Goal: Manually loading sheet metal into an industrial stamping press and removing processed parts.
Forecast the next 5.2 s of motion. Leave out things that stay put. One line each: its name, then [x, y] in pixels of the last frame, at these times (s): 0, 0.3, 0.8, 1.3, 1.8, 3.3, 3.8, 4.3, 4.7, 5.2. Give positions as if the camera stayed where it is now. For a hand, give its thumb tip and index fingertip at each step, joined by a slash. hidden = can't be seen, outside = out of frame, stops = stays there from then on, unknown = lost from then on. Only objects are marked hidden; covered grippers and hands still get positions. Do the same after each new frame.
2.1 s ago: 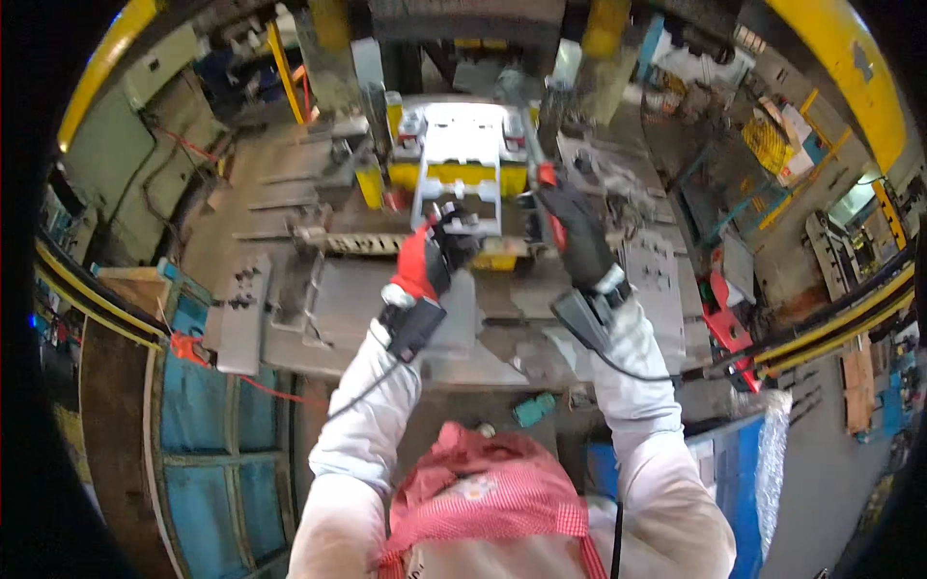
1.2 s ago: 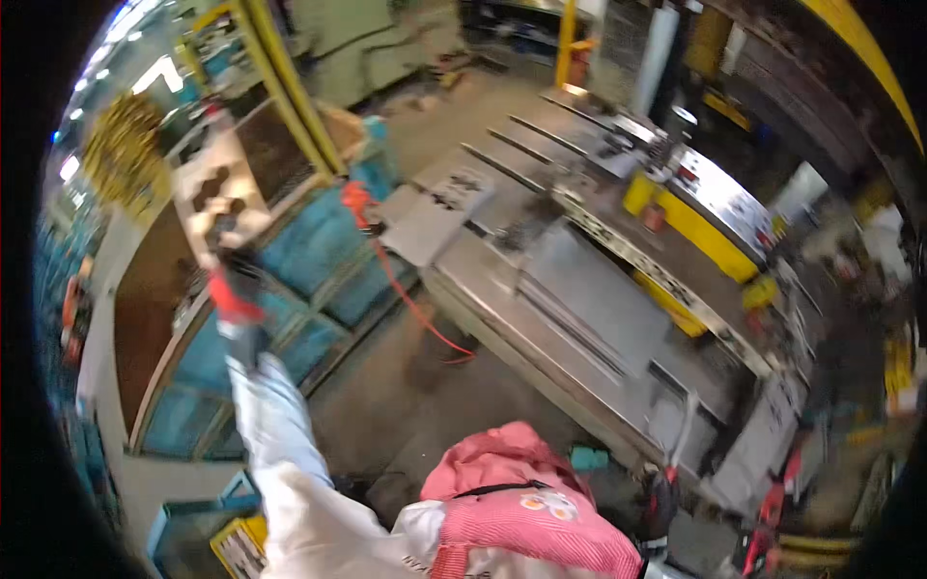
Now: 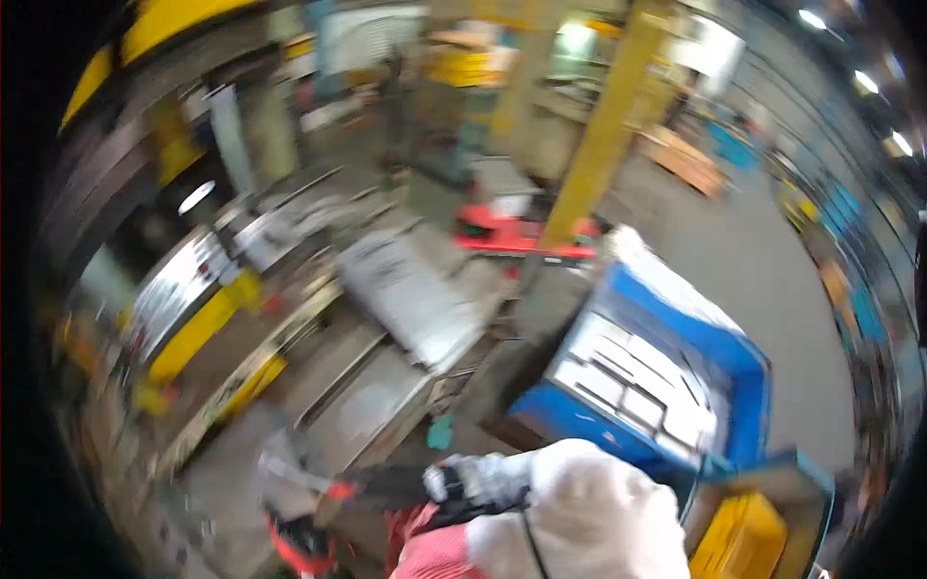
red-handled magnetic pickup tool: [311, 481] [332, 492] [364, 464] [292, 550] outside outside outside outside outside outside
rectangular metal sheet: [239, 485] [284, 476] [265, 522] outside outside outside outside outside outside outside
left hand: [292, 471]/[291, 457] [318, 434]/[320, 423] [309, 560]/[301, 548] outside outside outside outside outside outside outside
right hand: [356, 502]/[342, 483] [384, 502]/[356, 485] [418, 499]/[396, 483] [346, 578]/[334, 574] outside outside outside outside outside outside

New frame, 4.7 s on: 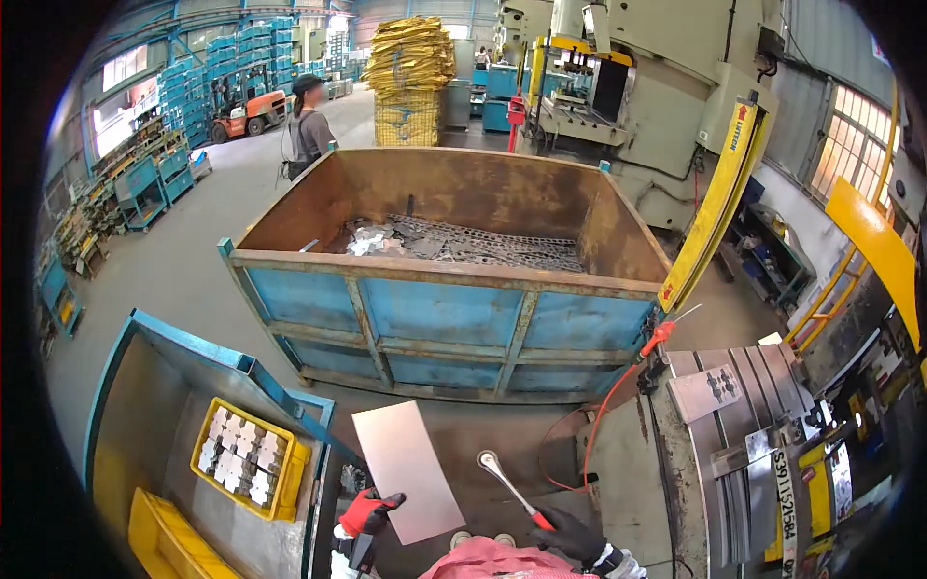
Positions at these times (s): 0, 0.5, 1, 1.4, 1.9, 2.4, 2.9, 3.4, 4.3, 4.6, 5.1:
red-handled magnetic pickup tool: [519, 496] [579, 525] [634, 574] outside outside [803, 557] [811, 546] [817, 537] outside outside outside
rectangular metal sheet: [407, 470] [489, 470] [594, 497] [697, 541] [748, 552] [818, 506] [827, 503] [830, 494] stops
left hand: [396, 506]/[402, 494] [459, 499]/[468, 492] [560, 524]/[568, 516] [670, 543]/[677, 541] [729, 542]/[736, 541] [815, 493]/[814, 497] [798, 521]/[791, 537] [811, 505]/[805, 523] stops
right hand: [530, 533]/[530, 515] [580, 561]/[581, 546] outside outside outside outside/[783, 574] [801, 562]/[791, 558] [809, 552]/[797, 550] outside outside outside

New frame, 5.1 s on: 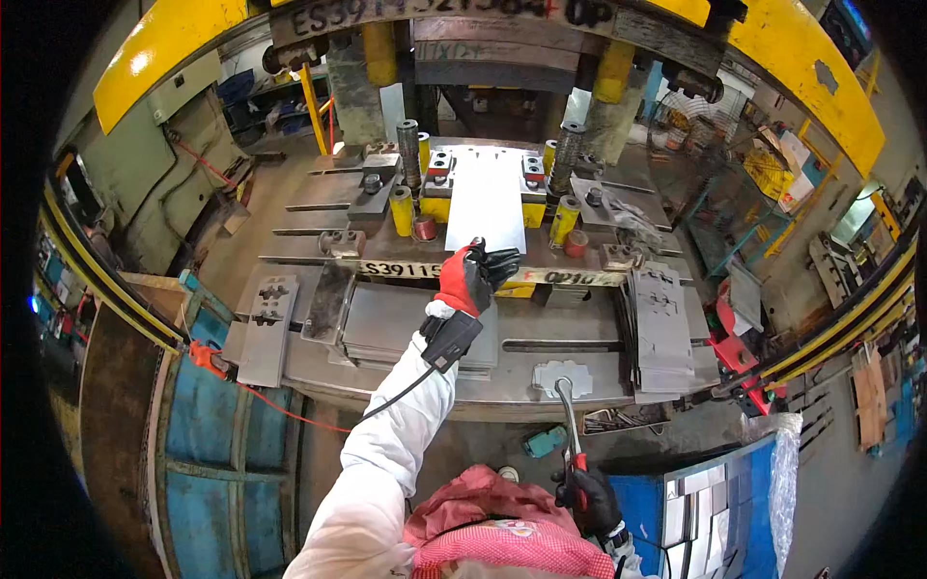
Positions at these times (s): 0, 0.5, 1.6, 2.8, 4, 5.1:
red-handled magnetic pickup tool: [574, 437] [589, 449] [573, 451] [575, 453] [612, 381] [596, 419]
rectangular metal sheet: [485, 206] [487, 204] [488, 202] [492, 199] [496, 214] [490, 181]
stamped metal part: hidden hidden hidden hidden [580, 323] [563, 379]
left hand: [475, 239]/[499, 244] [473, 237]/[496, 244] [478, 239]/[500, 244] [468, 239]/[486, 239] [464, 254]/[482, 258] [474, 211]/[492, 212]
right hand: [579, 474]/[564, 470] [590, 487]/[577, 478] [581, 483]/[568, 479] [578, 488]/[566, 482] [621, 423]/[617, 399] [600, 451]/[595, 439]

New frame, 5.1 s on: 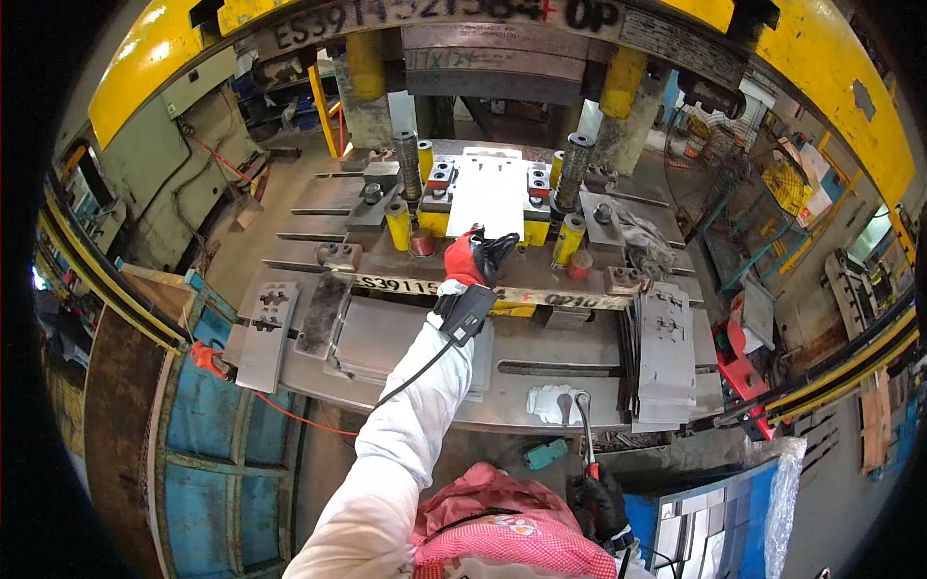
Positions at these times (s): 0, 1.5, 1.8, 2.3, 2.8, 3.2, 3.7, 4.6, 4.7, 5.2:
red-handled magnetic pickup tool: [589, 446] [580, 470] [565, 471] [561, 479] [569, 471] [564, 472] [562, 468] [575, 221] [587, 242] [593, 444]
stamped metal part: hidden hidden hidden hidden hidden hidden hidden [514, 154] [524, 170] [561, 402]
left hand: [475, 225]/[494, 226] [417, 331]/[417, 307] [347, 413]/[321, 390] [353, 414]/[333, 382] [348, 414]/[331, 380] [348, 415]/[332, 380] [347, 413]/[331, 381] [323, 409]/[307, 387] [309, 404]/[290, 387] [472, 254]/[481, 240]
right hand: [590, 479]/[588, 465] [579, 504]/[573, 494] [565, 506]/[559, 497] [564, 511]/[553, 510] [569, 507]/[561, 500] [561, 509]/[555, 501] [559, 505]/[554, 489] [584, 260]/[565, 255] [600, 291]/[581, 280] [597, 474]/[591, 466]

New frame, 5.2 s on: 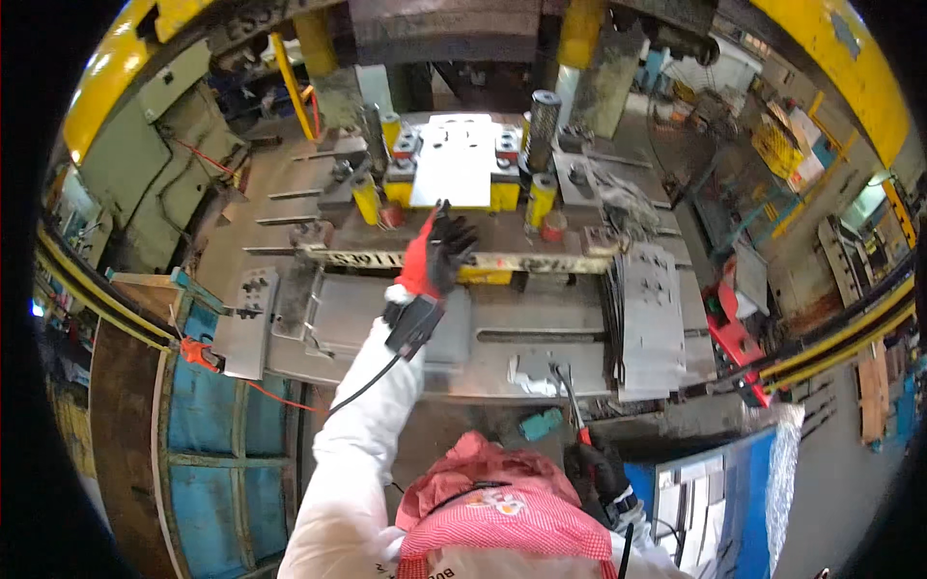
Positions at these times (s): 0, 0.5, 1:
red-handled magnetic pickup tool: [577, 414] [607, 392] [507, 406]
rectangular metal sheet: [453, 162] [397, 187] [410, 355]
left hand: [433, 225]/[443, 209] [355, 235]/[352, 229] [373, 264]/[394, 249]
right hand: [582, 446]/[577, 437] [604, 436]/[608, 407] [551, 445]/[535, 392]

